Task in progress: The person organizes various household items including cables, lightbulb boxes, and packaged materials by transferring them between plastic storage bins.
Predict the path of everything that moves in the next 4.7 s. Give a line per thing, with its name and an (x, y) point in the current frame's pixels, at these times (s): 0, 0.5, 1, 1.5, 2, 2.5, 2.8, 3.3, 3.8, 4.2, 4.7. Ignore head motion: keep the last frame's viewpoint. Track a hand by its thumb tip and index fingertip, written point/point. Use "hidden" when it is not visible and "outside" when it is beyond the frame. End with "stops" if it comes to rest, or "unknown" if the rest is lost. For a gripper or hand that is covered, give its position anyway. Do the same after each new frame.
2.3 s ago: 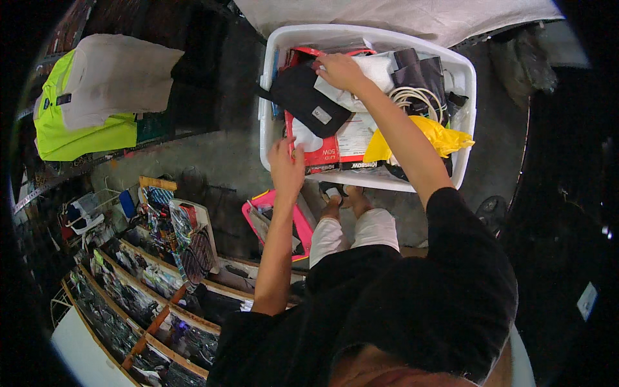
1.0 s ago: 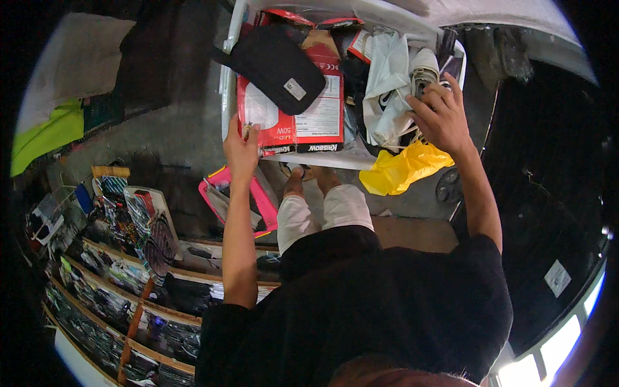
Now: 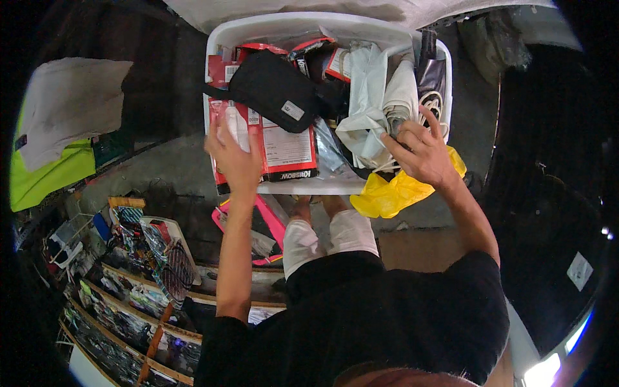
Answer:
black zip pouch: (274, 90) (277, 91) (277, 91) (277, 91) (277, 91) (277, 91) (277, 91) (274, 79) (395, 11) (362, 15) (296, 32)
flattened red Krisbow bulb box: (266, 140) (261, 147) (261, 147) (261, 147) (261, 147) (261, 147) (261, 147) (265, 137) (356, 99) (345, 116) (356, 112)
yellow plastic bag: (399, 189) (334, 179) stops
coiled white cable: (431, 108) (436, 120) (434, 109) (443, 170) (437, 164) (425, 145) (417, 133) stops
pale blue-white plastic mailer: (366, 104) (374, 108) (373, 109) (378, 75) (393, 108) (385, 113) (357, 108) (360, 79) hidden hidden hidden
folded off-white sack: (400, 95) (411, 116) (411, 112) (430, 110) (428, 130) (409, 122) (382, 115) (372, 121) hidden hidden hidden
silver plastic bag: (329, 147) (329, 147) (329, 147) (329, 147) (329, 147) (329, 147) (329, 147) (329, 147) (329, 147) (329, 147) (291, 117)
left hand: (257, 131)/(228, 114) (355, 150)/(353, 125) (356, 155)/(350, 145) (408, 157)/(398, 141) (419, 168)/(402, 130) (409, 169)/(398, 134) (346, 180)/(339, 160) (245, 159)/(232, 160) (348, 187)/(344, 180) (356, 182)/(352, 172) (369, 185)/(361, 171)
right hand: (400, 149)/(386, 137) (408, 173)/(393, 162) (414, 170)/(397, 160) (455, 156)/(447, 146) (444, 152)/(437, 140) (424, 160)/(421, 150) (362, 173)/(356, 164) (278, 109)/(271, 79) (389, 37)/(401, 24) (226, 80)/(229, 61) (295, 98)/(290, 85)

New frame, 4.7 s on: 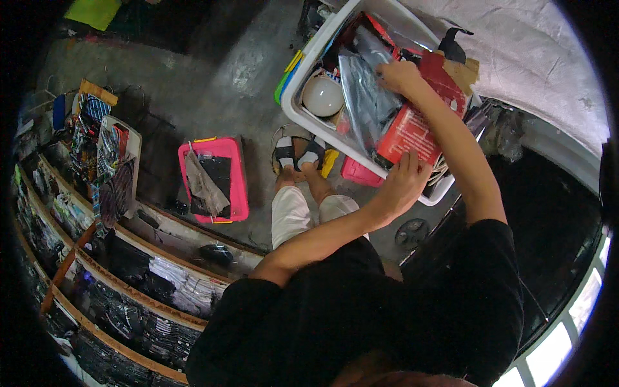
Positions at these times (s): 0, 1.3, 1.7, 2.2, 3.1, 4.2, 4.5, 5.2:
black zip pouch: (452, 48) (452, 48) (452, 48) (452, 48) (452, 48) (452, 48) (436, 76) (387, 41)
flattened red Krisbow bulb box: (422, 121) (431, 137) (434, 144) (434, 144) (434, 144) (434, 144) (434, 144) (363, 97)
silver plastic bag: (366, 92) (393, 81) (395, 76) (397, 70) (392, 70) (329, 69) hidden hidden
left hand: (416, 177)/(420, 163) (425, 191)/(428, 170) (379, 137)/(374, 121) (345, 49)/(352, 42) (333, 100)/(339, 78) (299, 94)/(288, 83) (315, 106)/(309, 84) (336, 106)/(330, 95)
right hand: (379, 80)/(377, 68) (412, 85)/(402, 78) (413, 99)/(403, 90) (395, 125)/(398, 124) (388, 119)/(392, 118) (401, 58)/(406, 50) (431, 110)/(443, 106) (376, 44)/(399, 45)

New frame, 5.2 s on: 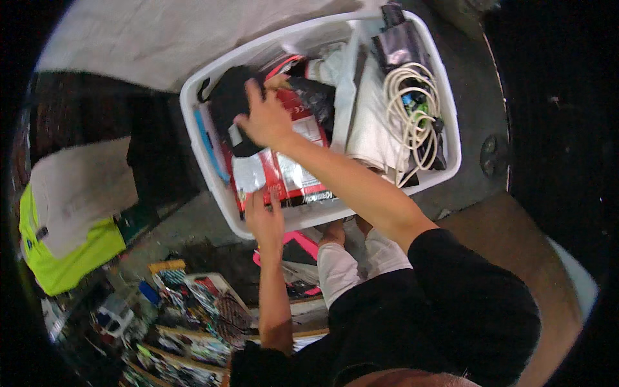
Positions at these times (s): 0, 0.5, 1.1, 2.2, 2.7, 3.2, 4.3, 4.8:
coiled white cable: (412, 114) (402, 110) (402, 122) (255, 190) (267, 189) (267, 157) hidden hidden
folded dark glossy banner: (404, 58) (394, 55) (393, 56) (256, 136) (262, 137) (276, 138) hidden hidden
folded off-white sack: (375, 131) (365, 142) (379, 169) (265, 229) (283, 232) hidden (288, 238) (288, 238)
white wrapped flat package: hidden hidden hidden (356, 101) (351, 107) (208, 166) (224, 167) (200, 134)
white foam roll: hidden hidden hidden (330, 117) (330, 117) (330, 117) (330, 117) (344, 102)
black plastic bag: hidden hidden hidden (452, 151) (452, 151) (452, 151) (327, 124) (361, 133)
left hand: (275, 193)/(265, 187) (344, 121)/(318, 131) (387, 143)/(374, 107) (211, 199)/(190, 186) (258, 154)/(233, 134) (181, 167)/(208, 149) (246, 133)/(199, 106) (319, 138)/(307, 129)
right hand: (238, 120)/(255, 87) (422, 108)/(434, 103) (417, 99)/(423, 96) (371, 122)/(395, 114) (359, 115)/(356, 120) (223, 196)/(232, 178) (259, 186)/(256, 169) (367, 134)/(377, 126)

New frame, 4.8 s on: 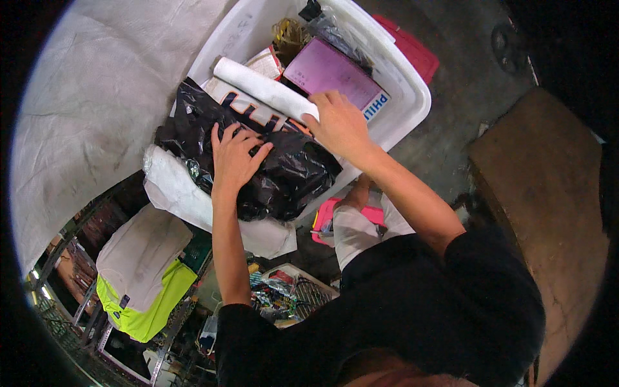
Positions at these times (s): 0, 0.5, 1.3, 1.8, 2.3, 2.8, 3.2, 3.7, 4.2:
white foam roll: (276, 95) (252, 137) (259, 153) (277, 160) (275, 161) (266, 159) (258, 151) (256, 157) (218, 117)
black plastic bag: (247, 157) (225, 177) (223, 190) (236, 197) (240, 194) (237, 190) (238, 185) (241, 186) (238, 165)
purple Philips bulb box: (335, 79) (335, 79) (324, 100) (323, 102) outside (384, 17) (386, 34) (291, 84) (213, 113)
left hand: (267, 144)/(257, 140) (268, 146)/(264, 119) (273, 149)/(259, 151) (276, 144)/(266, 144) (273, 145)/(264, 145) (274, 146)/(263, 147) (274, 147)/(262, 147) (273, 148)/(263, 142) (252, 123)/(204, 109)
right hand: (305, 117)/(316, 100) (285, 178)/(279, 155) (294, 83)/(295, 52) (296, 80)/(302, 56) outside unknown

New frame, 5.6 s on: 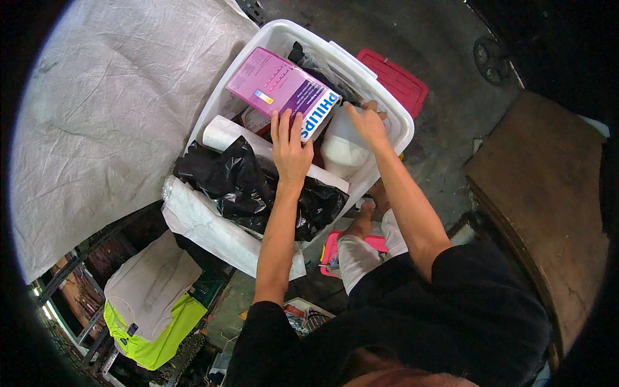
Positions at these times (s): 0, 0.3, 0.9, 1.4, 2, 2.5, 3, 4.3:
black plastic bag: (251, 189) (251, 189) (251, 189) (251, 189) (251, 189) (251, 189) (237, 222) (234, 222)
purple Philips bulb box: (282, 92) (280, 95) (283, 100) (275, 110) (313, 133) (309, 119) (322, 129) (320, 117)
large white light bulb: (346, 143) (346, 148) (348, 155) (374, 140) (352, 149) (354, 147) hidden hidden
left hand: (303, 133)/(298, 115) (291, 138)/(288, 120) (262, 136)/(252, 121) (277, 146)/(269, 124) (322, 157)/(328, 155) (323, 166)/(310, 154) (310, 184)/(300, 175) (302, 192)/(295, 182)
right hand: (344, 109)/(368, 104) (350, 113)/(374, 113) (350, 160)/(357, 112) (383, 190)/(407, 132) (357, 146)/(350, 124) (365, 103)/(347, 95) (372, 130)/(369, 129) (263, 90)/(271, 92)

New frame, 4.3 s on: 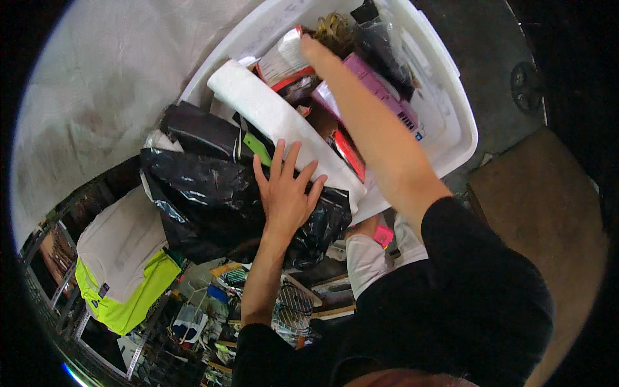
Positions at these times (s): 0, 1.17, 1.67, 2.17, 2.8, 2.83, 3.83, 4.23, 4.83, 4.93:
folded off-white sack: hidden hidden hidden hidden hidden hidden hidden (213, 233) (228, 222) (228, 222)
white wrapped flat package: (158, 145) hidden hidden hidden hidden hidden (193, 215) (212, 207) hidden hidden
white foam roll: (285, 131) (281, 125) (280, 124) (284, 121) (294, 143) (293, 144) (254, 221) (254, 221) hidden hidden
black plastic bag: (232, 208) (234, 198) (230, 203) (236, 200) (250, 208) (249, 210) (241, 199) (266, 160) (358, 103) (359, 99)
purple Philips bulb box: (377, 97) (377, 97) (370, 97) (379, 104) (383, 110) (382, 109) (380, 101) (380, 101) hidden hidden
left hand: (323, 179)/(317, 166) (314, 180)/(311, 172) (314, 182)/(313, 175) (314, 179)/(311, 173) (318, 172)/(314, 167) (319, 172)/(313, 168) (251, 231)/(230, 229) (249, 224)/(253, 228) (354, 120)/(345, 104) (355, 129)/(350, 113)
right hand: (296, 38)/(304, 42) (263, 85)/(282, 83) (348, 91)/(343, 73) (363, 67)/(360, 56) (359, 60)/(361, 56) (357, 60)/(358, 56) (273, 195)/(278, 147) (307, 143)/(307, 122) (393, 81)/(398, 38) (371, 97)/(361, 58)

